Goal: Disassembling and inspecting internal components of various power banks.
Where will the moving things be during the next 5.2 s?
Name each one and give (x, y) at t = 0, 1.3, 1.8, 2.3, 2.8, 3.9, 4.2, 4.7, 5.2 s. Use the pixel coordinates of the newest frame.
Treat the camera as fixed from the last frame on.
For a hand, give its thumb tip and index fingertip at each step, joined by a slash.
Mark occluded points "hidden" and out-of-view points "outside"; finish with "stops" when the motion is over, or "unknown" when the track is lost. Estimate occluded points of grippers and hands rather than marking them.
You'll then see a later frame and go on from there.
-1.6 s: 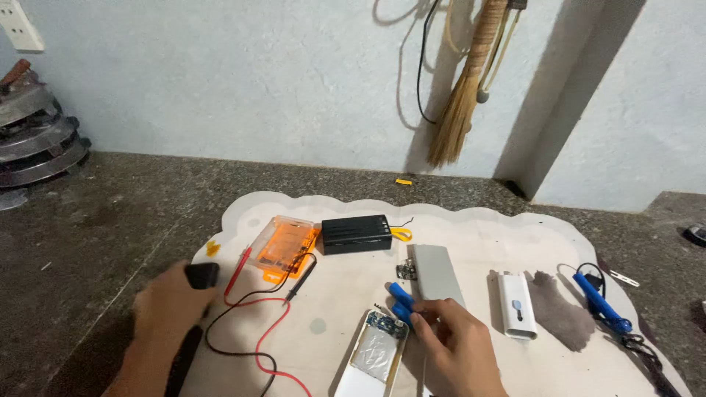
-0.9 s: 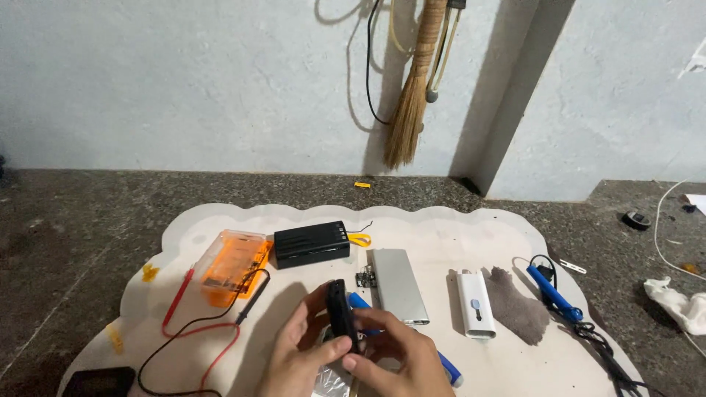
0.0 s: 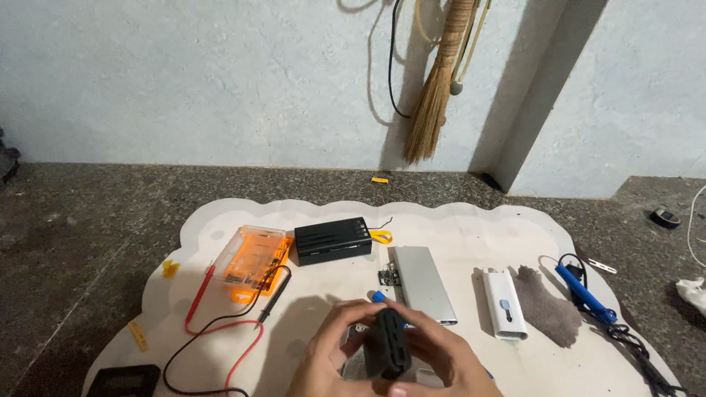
small black power bank casing: (387, 344) (394, 350) (398, 344) (402, 344) (403, 342) (377, 324) (379, 328) (392, 318) (404, 310)
black power bank cover with circuit board: hidden hidden hidden hidden hidden hidden hidden (361, 326) (345, 320)
square silver pouch battery: hidden hidden hidden hidden hidden hidden hidden (390, 326) (406, 320)
left hand: (393, 381)/(380, 312) (385, 392)/(392, 313) (395, 387)/(388, 312) (393, 391)/(390, 312) (395, 387)/(390, 310) (388, 360)/(371, 298) (388, 359)/(376, 304) (369, 337)/(366, 312) (342, 333)/(362, 309)
right hand: (387, 389)/(383, 303) (388, 388)/(385, 327) (398, 383)/(387, 322) (401, 380)/(386, 326) (405, 372)/(389, 323) (380, 383)/(384, 329) (384, 380)/(380, 337) (400, 356)/(381, 346) (426, 340)/(399, 321)

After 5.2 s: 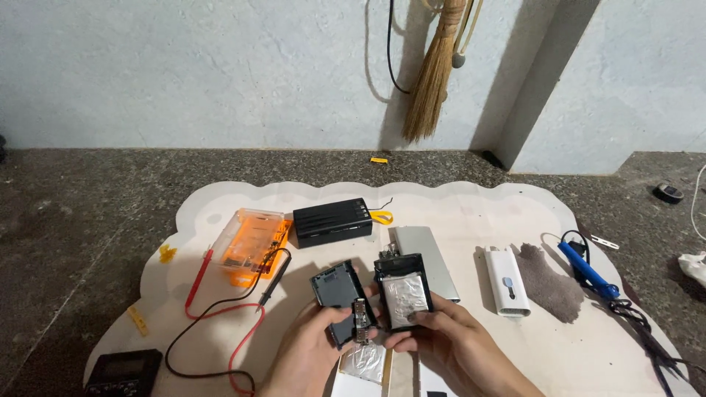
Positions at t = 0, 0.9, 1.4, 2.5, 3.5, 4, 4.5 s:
small black power bank casing: (403, 289) (421, 281) (388, 298) (376, 320) (297, 276) stops
black power bank cover with circuit board: (342, 300) (323, 273) stops
square silver pouch battery: (405, 299) (421, 289) (390, 309) (376, 337) (374, 360) (355, 379) (357, 382)
left hand: (339, 313)/(359, 289) (308, 291)/(302, 267) (357, 315)/(349, 273) (358, 333)/(361, 316) (280, 277)/(298, 263) (285, 276)/(301, 256) (285, 275)/(303, 258)
right hand: (425, 318)/(398, 300) (432, 307)/(412, 293) (406, 330)/(385, 301) (380, 347)/(384, 319) (376, 360)/(370, 330) (364, 375)/(363, 365) (363, 380)/(359, 367)

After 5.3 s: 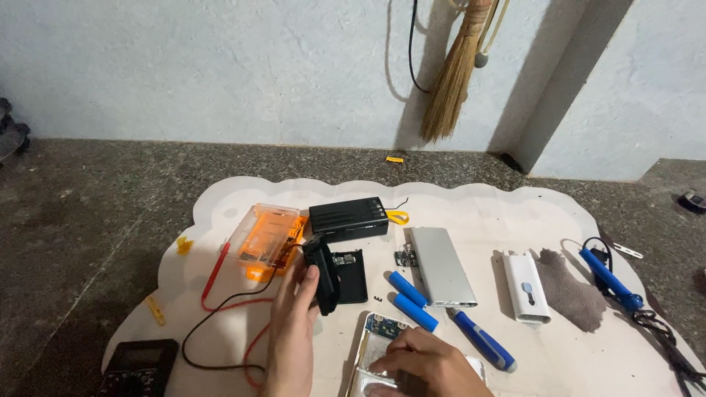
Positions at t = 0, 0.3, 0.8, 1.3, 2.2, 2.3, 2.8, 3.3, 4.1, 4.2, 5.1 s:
small black power bank casing: (321, 276) (318, 273) (355, 265) (368, 268) (196, 275) (197, 271) (184, 257) (191, 276) stops
square silver pouch battery: (373, 385) (373, 384) (375, 382) (385, 396) outside outside outside (368, 382) (439, 300) (438, 304) (383, 378)
flat silver pouch battery: (381, 352) (381, 352) (381, 352) (381, 352) (381, 352) (381, 352) (381, 352) (381, 352) (381, 352) (381, 352) (365, 335)
left hand: (312, 270)/(312, 255) (327, 275)/(303, 262) (366, 265)/(327, 263) (373, 273)/(338, 260) (210, 287)/(178, 285) (210, 285)/(174, 281) (197, 272)/(155, 242) (199, 258)/(168, 231) (398, 384)/(376, 299) (398, 390)/(378, 304) (374, 324)/(364, 288)
right hand: (379, 382)/(375, 375) (370, 389)/(376, 378) (370, 387)/(376, 372) (383, 396)/(387, 379) outside/(388, 374) outside/(390, 375) outside/(381, 385) (383, 382)/(376, 367) (450, 297)/(442, 283) (450, 302)/(440, 283) (389, 374)/(389, 356)

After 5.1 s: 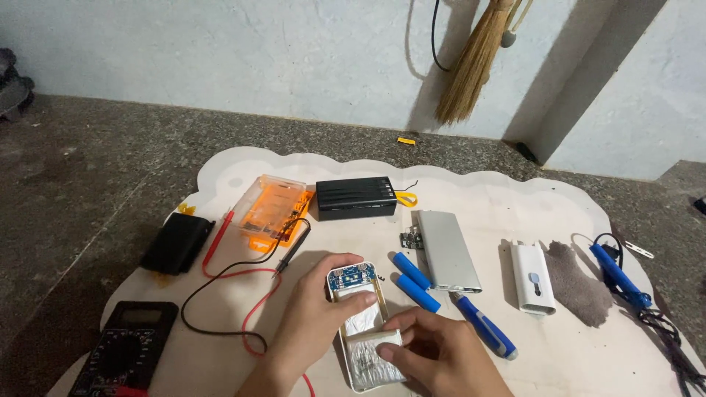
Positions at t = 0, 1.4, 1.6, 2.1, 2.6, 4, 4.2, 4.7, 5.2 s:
square silver pouch battery: (376, 358) (417, 322) stops
open white power bank with blue circuit board: (364, 324) (378, 324) (378, 323) (379, 326) (377, 323) (374, 328) stops
flat silver pouch battery: (361, 313) (375, 322) (375, 323) (377, 351) (376, 351) (492, 271) stops
large black power bank with yellow strap: (355, 197) (355, 197) (355, 197) (355, 197) (355, 197) (354, 200) (353, 204) (356, 213) (381, 248)
left hand: (370, 303)/(362, 266) (370, 320)/(379, 269) (370, 318)/(381, 270) (369, 327)/(379, 263) (351, 276)/(381, 263) (351, 219)/(344, 185) (354, 220)/(342, 190) (364, 217)/(343, 202) (383, 275)/(374, 232)
right hand: (383, 355)/(384, 337) (427, 301)/(414, 286) (425, 303)/(419, 293) (419, 313)/(419, 306) (393, 335)/(385, 325) (503, 262)/(518, 247) (507, 262)/(524, 247) (504, 258)/(515, 246) (436, 300)/(446, 260)

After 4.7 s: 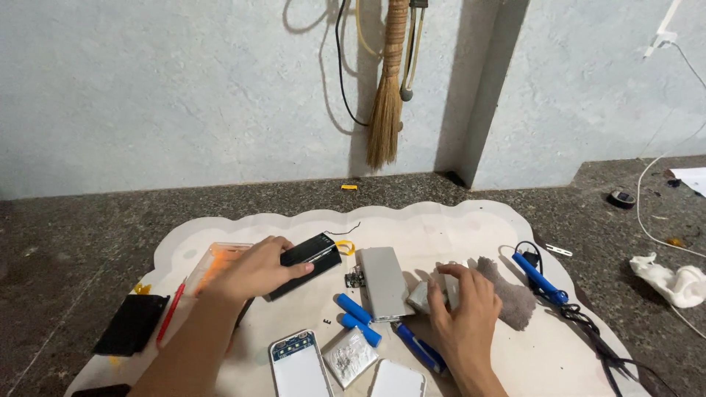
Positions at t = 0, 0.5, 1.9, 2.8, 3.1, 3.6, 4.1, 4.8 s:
large black power bank with yellow strap: (303, 265) (315, 296) (330, 334) (334, 320) (328, 331) (321, 343) stops
silver pouch battery with yellow tape: hidden hidden (333, 332) (337, 318) (336, 331) (328, 343) stops
left hand: (307, 268)/(290, 256) (315, 321)/(305, 283) (286, 339)/(294, 291) (229, 301)/(183, 273) (323, 376)/(327, 331) (331, 377)/(333, 325) (331, 381)/(334, 332) (344, 372)/(353, 345)
right hand: (429, 285)/(439, 272) (362, 336)/(370, 297) (349, 364)/(361, 300) (350, 353)/(367, 290) (344, 370)/(364, 298) (335, 389)/(352, 310) stops

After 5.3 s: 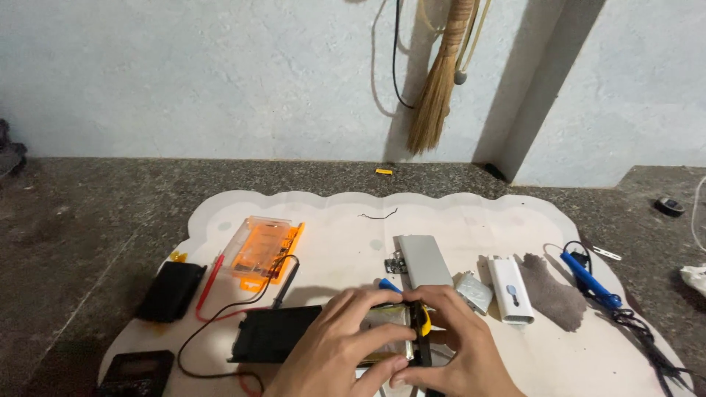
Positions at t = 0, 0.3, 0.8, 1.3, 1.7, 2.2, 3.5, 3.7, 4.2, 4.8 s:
large black power bank with yellow strap: (375, 334) (375, 335) (374, 337) (378, 335) (379, 325) (387, 326) (487, 244) (524, 240) (509, 246) (497, 244)
silver pouch battery with yellow tape: (384, 332) (382, 333) (383, 333) (386, 332) (370, 319) (381, 313) (271, 307) (301, 298) (346, 308) (367, 350)
left hand: (400, 363)/(408, 346) (400, 364)/(409, 341) (409, 363)/(406, 345) (406, 354)/(410, 334) (405, 340)/(410, 305) (385, 317)/(393, 291) (247, 298)/(235, 295) (283, 283)/(262, 287) (342, 307)/(334, 285) (353, 341)/(362, 320)
right hand: (386, 381)/(401, 300) (388, 377)/(401, 301) (386, 381)/(398, 302) (386, 373)/(398, 295) (390, 360)/(411, 292) (387, 365)/(413, 296) (502, 281)/(528, 251) (523, 266)/(564, 264) (524, 259)/(558, 254) (378, 353)/(375, 335)

